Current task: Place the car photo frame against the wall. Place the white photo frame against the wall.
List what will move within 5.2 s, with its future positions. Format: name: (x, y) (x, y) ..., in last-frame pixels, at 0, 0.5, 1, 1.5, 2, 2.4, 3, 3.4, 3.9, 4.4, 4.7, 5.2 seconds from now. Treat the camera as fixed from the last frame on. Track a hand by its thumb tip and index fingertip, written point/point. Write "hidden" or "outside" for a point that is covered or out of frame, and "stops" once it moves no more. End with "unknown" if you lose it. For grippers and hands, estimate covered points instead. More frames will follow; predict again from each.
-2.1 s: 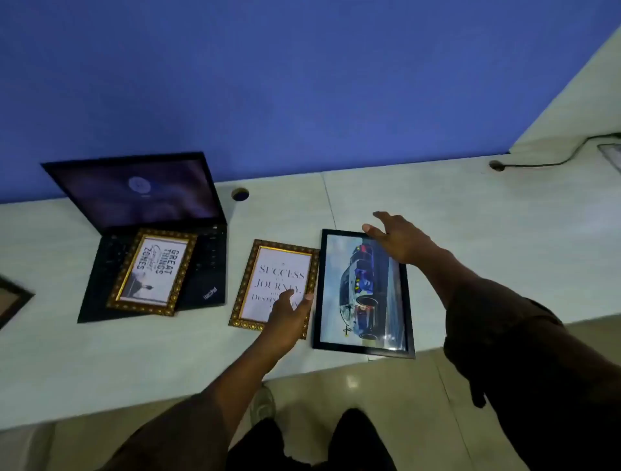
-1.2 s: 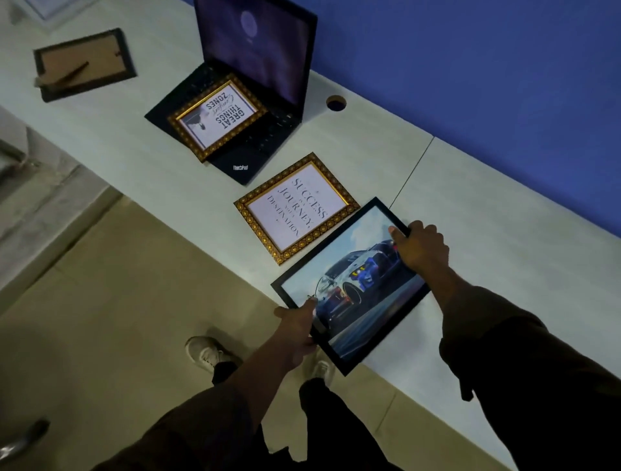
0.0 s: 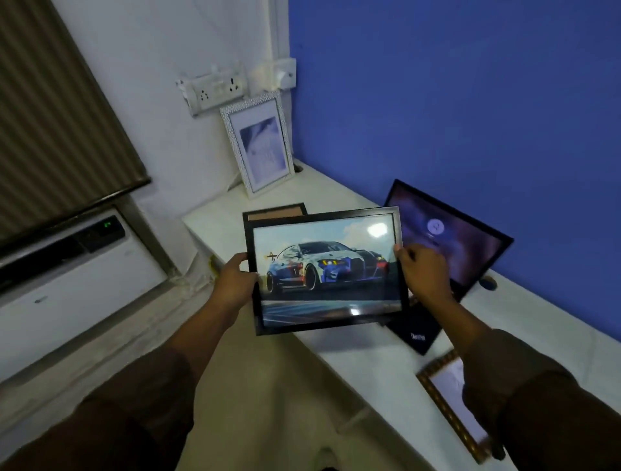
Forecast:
black car photo frame: (327, 270) (303, 182) (327, 162) (352, 183) (363, 192) (368, 195) (378, 193) stops
white patterned Small Steps photo frame: (260, 146) (260, 146) (260, 146) (260, 146) (260, 146) (260, 146) (260, 146) (260, 146) (260, 146) (264, 155) (272, 155) (311, 161)
left hand: (254, 279)/(257, 259) (253, 180)/(248, 159) (286, 149)/(289, 128) (314, 157)/(321, 144) (324, 160)/(330, 147) (327, 161)/(332, 147) (312, 155)/(298, 155) (268, 162)/(260, 168) (239, 160)/(235, 159) (239, 163)/(240, 167) (231, 146)/(236, 145) (298, 127)/(298, 130)
right hand: (400, 245)/(408, 268) (364, 166)/(373, 182) (369, 159)/(373, 167) (369, 173)/(379, 179) (375, 175)/(388, 181) (377, 175)/(392, 180) (353, 181)/(365, 183) (314, 162)/(333, 165) (294, 144)/(301, 140) (288, 133)/(287, 136) (302, 147)/(297, 148) (379, 146)/(374, 152)

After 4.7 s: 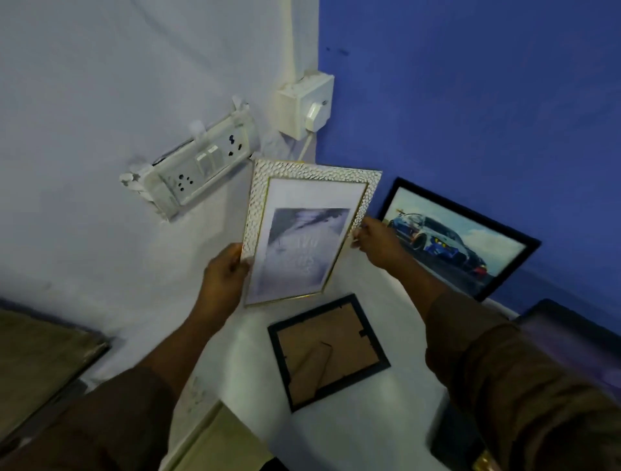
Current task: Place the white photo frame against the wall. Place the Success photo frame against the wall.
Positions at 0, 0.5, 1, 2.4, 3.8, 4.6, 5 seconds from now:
white patterned Small Steps photo frame: (304, 236) (443, 334) outside outside outside stops
left hand: (247, 261)/(254, 254) (429, 300)/(426, 301) outside outside outside outside outside
right hand: (360, 230)/(351, 232) (604, 317)/(581, 320) outside outside outside outside outside

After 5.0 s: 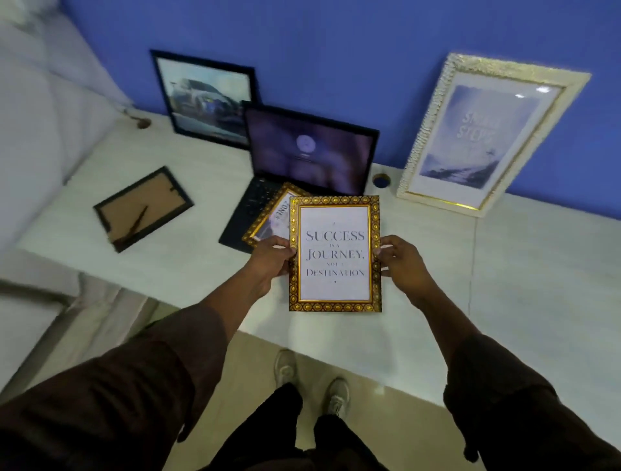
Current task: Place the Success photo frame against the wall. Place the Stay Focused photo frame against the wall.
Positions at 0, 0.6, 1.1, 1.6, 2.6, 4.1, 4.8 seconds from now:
gold Success photo frame: (335, 253) (149, 195) (40, 164) (30, 131) (52, 122) (59, 130) (59, 130)
dark Stay Focused photo frame: (144, 208) (144, 208) (144, 208) (144, 208) (144, 208) (102, 176) (143, 206)
left hand: (294, 251)/(292, 247) (103, 211)/(98, 211) outside outside/(0, 158) (37, 148)/(36, 145) (96, 213)/(89, 186) (110, 213)/(125, 202)
right hand: (378, 249)/(374, 248) (199, 178)/(194, 178) (94, 142)/(91, 140) (77, 118)/(71, 107) (84, 113)/(85, 107) (108, 148)/(117, 160) (175, 176)/(169, 196)

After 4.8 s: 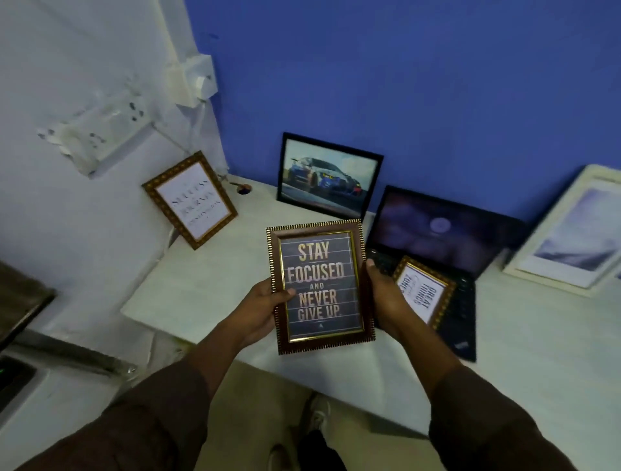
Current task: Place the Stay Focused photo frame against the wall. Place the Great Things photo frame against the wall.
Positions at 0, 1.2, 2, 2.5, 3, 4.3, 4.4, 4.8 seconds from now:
dark Stay Focused photo frame: (320, 286) (589, 330) (613, 325) (600, 330) (595, 323) stops
gold Great Things photo frame: (421, 293) (421, 293) (421, 293) (421, 293) (421, 293) (418, 298) (418, 296) (393, 286)
left hand: (294, 293)/(299, 279) (563, 291)/(574, 311) (586, 277)/(608, 299) (557, 287)/(577, 309) (521, 285)/(512, 305) (393, 284)/(398, 292) (392, 285)/(397, 293) (358, 255)/(350, 263)
right hand: (368, 260)/(350, 277) outside outside outside outside/(614, 381) (441, 306)/(441, 304) (441, 301)/(438, 299) (420, 272)/(411, 273)

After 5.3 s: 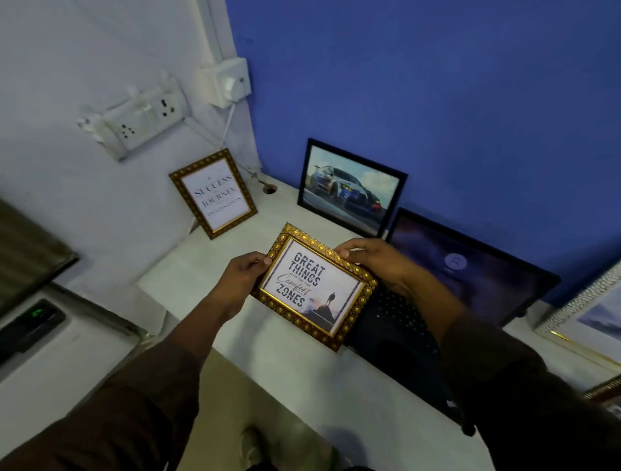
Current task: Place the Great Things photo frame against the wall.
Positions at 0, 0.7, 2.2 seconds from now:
gold Great Things photo frame: (313, 286) (236, 247) (273, 239)
left hand: (267, 260)/(272, 271) (166, 229)/(208, 243) (234, 209)/(255, 220)
right hand: (342, 255)/(337, 256) (274, 217)/(259, 223) (308, 205)/(293, 214)

